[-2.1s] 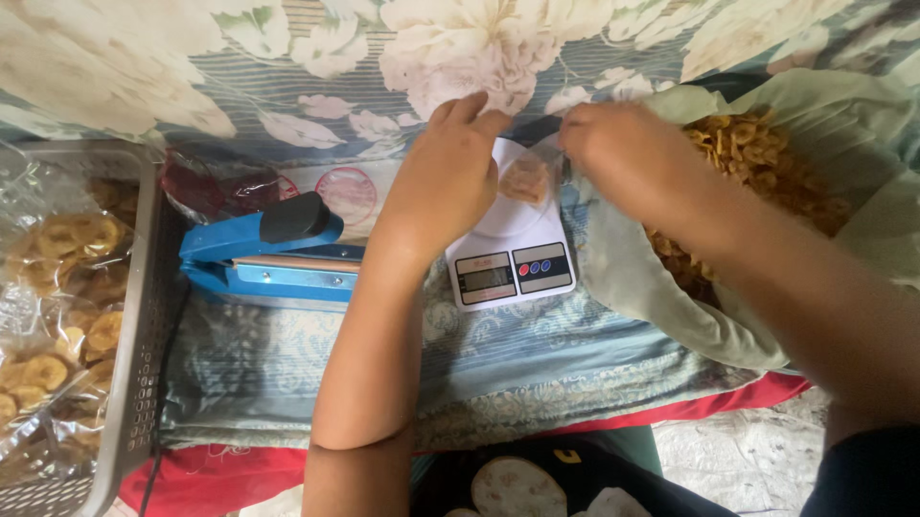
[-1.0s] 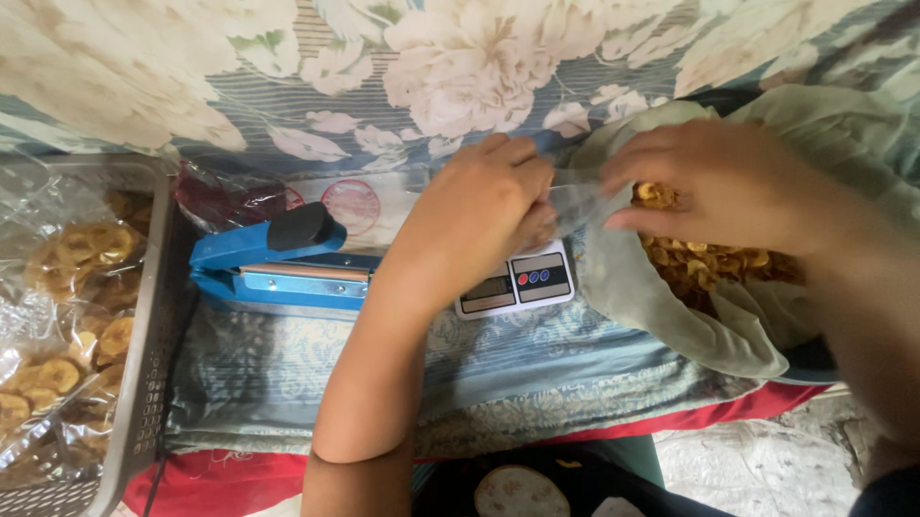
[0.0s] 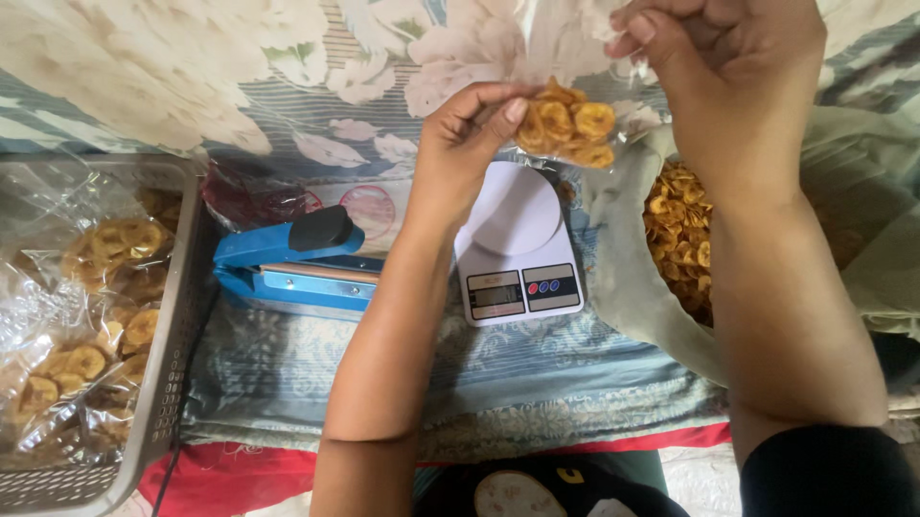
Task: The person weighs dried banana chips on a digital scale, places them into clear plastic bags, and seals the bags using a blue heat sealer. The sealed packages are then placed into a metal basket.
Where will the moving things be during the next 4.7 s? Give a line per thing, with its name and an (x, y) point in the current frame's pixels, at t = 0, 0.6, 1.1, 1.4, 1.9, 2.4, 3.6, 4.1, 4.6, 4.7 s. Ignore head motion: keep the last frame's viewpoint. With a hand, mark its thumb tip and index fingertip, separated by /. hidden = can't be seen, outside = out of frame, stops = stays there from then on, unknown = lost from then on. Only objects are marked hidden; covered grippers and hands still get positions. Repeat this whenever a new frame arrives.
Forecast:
clear plastic bag of banana chips: (566, 103) (532, 87) (509, 106) (506, 115) (505, 141) (488, 156) hidden hidden (343, 269) (318, 282)
left hand: (523, 104)/(531, 86) (487, 80)/(497, 61) (461, 67)/(481, 67) (461, 76)/(480, 75) (476, 90)/(492, 105) (503, 165)/(455, 105) (325, 313)/(289, 289) (328, 315)/(262, 291) stops
right hand: (649, 28)/(648, 6) (568, 50)/(566, 42) (558, 64)/(551, 55) (556, 74)/(548, 65) (550, 91)/(537, 73) (474, 115)/(461, 105) (330, 298)/(282, 266) (324, 295)/(271, 265) (323, 225)/(274, 171) (303, 262)/(260, 229)

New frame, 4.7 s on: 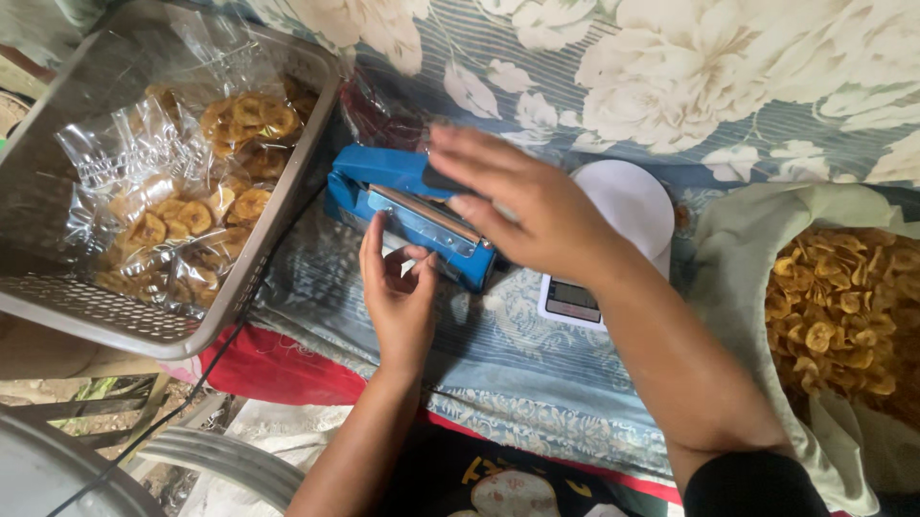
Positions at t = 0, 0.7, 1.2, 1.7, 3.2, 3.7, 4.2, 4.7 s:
clear plastic bag of banana chips: (438, 230) (436, 179) (441, 178) (445, 180) (433, 208) (436, 188) stops
left hand: (433, 261)/(382, 215) (429, 264)/(377, 215) (425, 265)/(372, 219) (406, 260)/(395, 230) (425, 250)/(409, 235) (427, 250)/(412, 234) (400, 240)/(391, 224) (402, 249)/(400, 234)
right hand: (460, 208)/(435, 160) (478, 236)/(456, 206) (475, 248)/(457, 216) (498, 247)/(465, 219) (474, 230)/(442, 196) (480, 249)/(450, 215) (482, 248)/(450, 215) (487, 253)/(449, 214)

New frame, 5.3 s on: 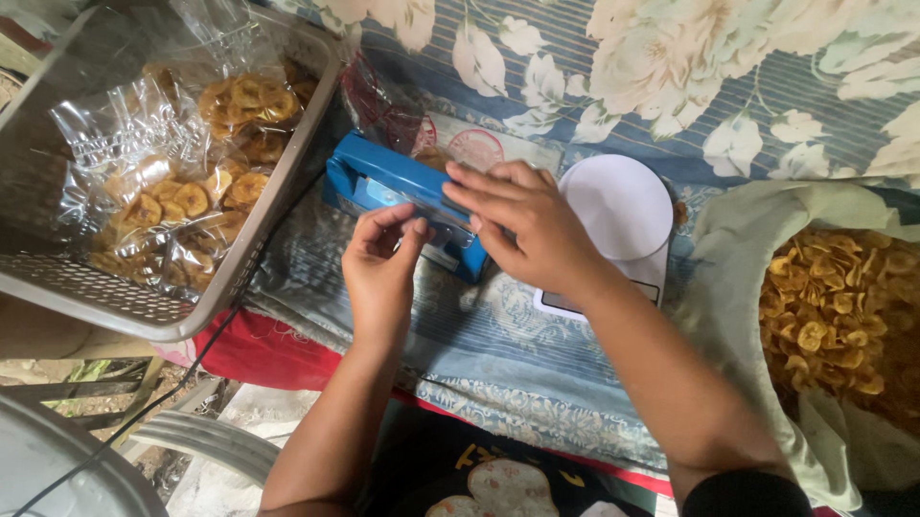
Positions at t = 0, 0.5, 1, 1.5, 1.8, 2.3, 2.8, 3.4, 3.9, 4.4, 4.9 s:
clear plastic bag of banana chips: (434, 161) (442, 214) (428, 222) (423, 168) (423, 168) (426, 165) (423, 162) (425, 165) (439, 209) (460, 211) (492, 211)
left hand: (420, 223)/(411, 210) (424, 211)/(416, 199) (420, 232)/(411, 219) (422, 232)/(414, 218) (420, 229)/(409, 217) (389, 225)/(370, 208) (411, 232)/(410, 221) (419, 232)/(415, 223) (425, 217)/(420, 206) (424, 207)/(420, 196) (473, 215)/(470, 198)
right hand: (472, 224)/(444, 189) (463, 199)/(430, 168) (459, 201)/(425, 169) (465, 222)/(434, 185) (466, 227)/(437, 190) (471, 229)/(438, 190) (473, 230)/(440, 189) (469, 229)/(438, 190) (453, 190)/(433, 132) (511, 213)/(494, 153) (486, 236)/(484, 177)

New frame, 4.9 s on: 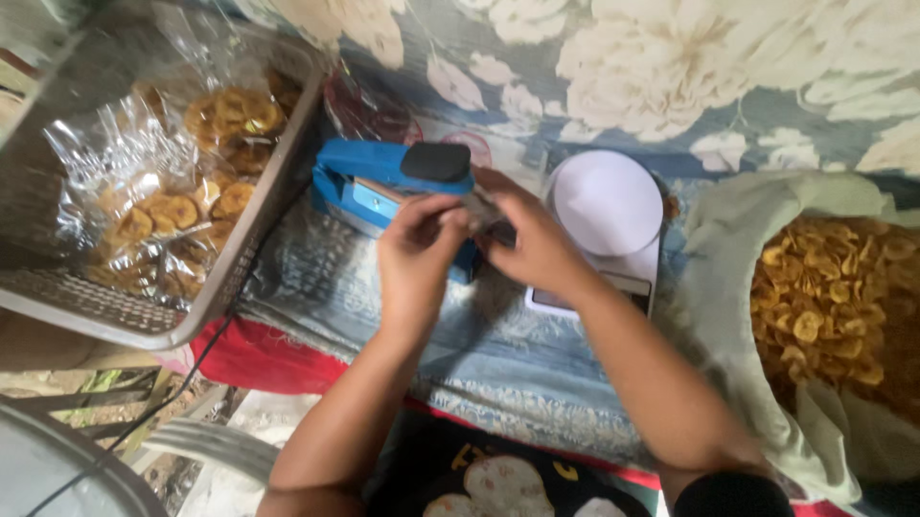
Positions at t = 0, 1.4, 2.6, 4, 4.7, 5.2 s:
clear plastic bag of banana chips: (480, 211) (625, 219) (205, 183) stops
left hand: (464, 215)/(460, 199) (614, 211)/(626, 186) (560, 272)/(574, 233) (707, 173)/(677, 106) (713, 175)/(698, 147) (727, 165)/(698, 158)
right hand: (478, 235)/(473, 177) (629, 228)/(622, 205) (526, 222)/(520, 209) (752, 173)/(765, 165) (726, 201)/(728, 198) (734, 198)/(747, 189)

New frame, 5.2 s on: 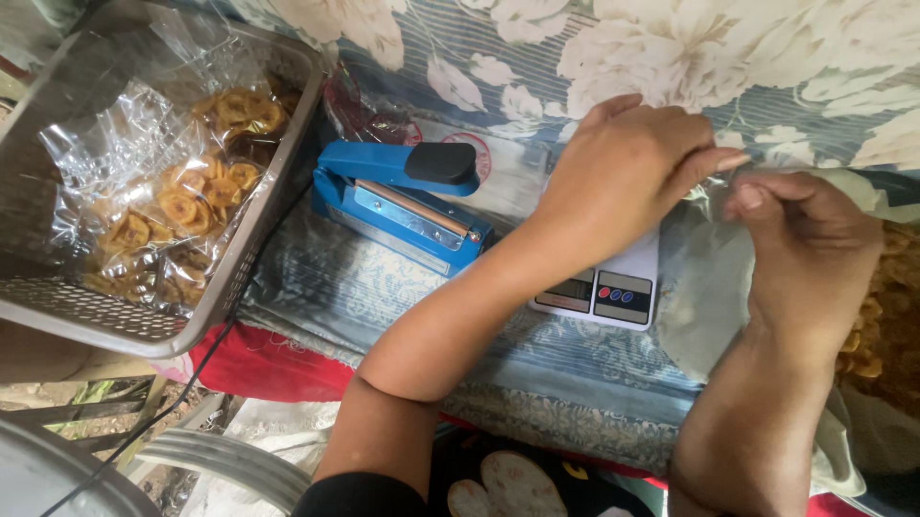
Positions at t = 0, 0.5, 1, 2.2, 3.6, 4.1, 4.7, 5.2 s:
small clear plastic bag: (724, 180) (733, 154) (754, 153) (744, 185) (768, 181) (735, 187) (779, 158) (734, 196)
dried banana chip: hidden hidden hidden hidden (839, 249) (744, 195) (746, 170) (725, 208)
left hand: (726, 160)/(696, 154) (707, 166)/(686, 155) (734, 202)/(735, 188) (731, 192)/(736, 165) (715, 208)/(760, 193) (701, 202)/(754, 170) (714, 148)/(749, 145) (700, 192)/(733, 177)
right hand: (732, 193)/(745, 183) (766, 178)/(800, 160) (759, 180)/(794, 163) (769, 184)/(797, 163) (863, 256)/(869, 241) (799, 220)/(791, 194) (884, 274)/(893, 268) (764, 193)/(771, 159)

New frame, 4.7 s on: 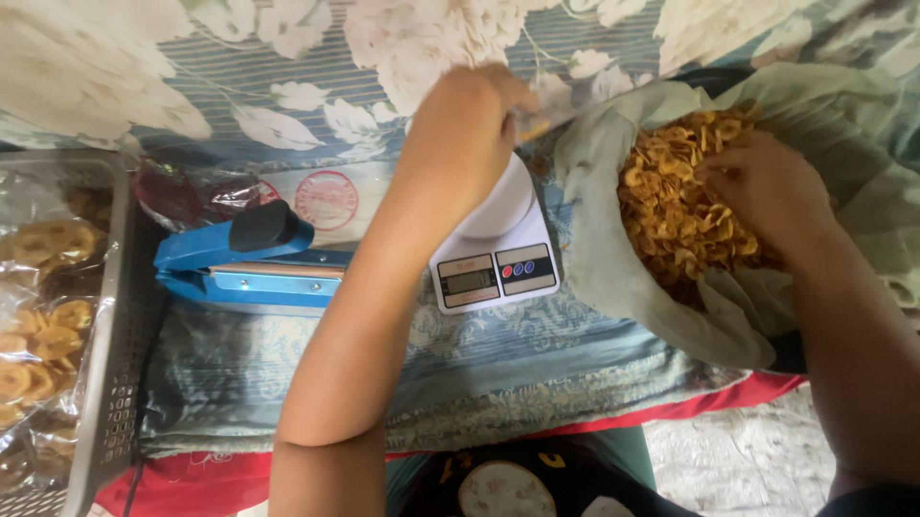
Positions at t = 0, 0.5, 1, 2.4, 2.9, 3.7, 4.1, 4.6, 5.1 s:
small clear plastic bag: (553, 112) (532, 157) (534, 143) (530, 135) (559, 167) (548, 153) (557, 163) (536, 149) (558, 166)
dried banana chip: (533, 131) (536, 169) hidden hidden hidden hidden hidden hidden hidden
dried banana chip: hidden hidden hidden hidden hidden hidden hidden (670, 141) (621, 141)
left hand: (500, 121)/(527, 109) (509, 162)/(530, 140) (498, 158)/(512, 139) (494, 159)/(505, 130) (533, 185)/(535, 169) (529, 177)/(524, 160) (544, 191)/(538, 174) (512, 166)/(516, 141) (544, 182)/(540, 169)
right hand: (699, 171)/(705, 163) (549, 148)/(537, 118) (717, 178)/(718, 159) (698, 163)/(714, 153) (675, 124)/(680, 113) (692, 160)/(703, 153) (607, 154)/(598, 131) (670, 147)/(680, 131) (654, 142)/(643, 128)

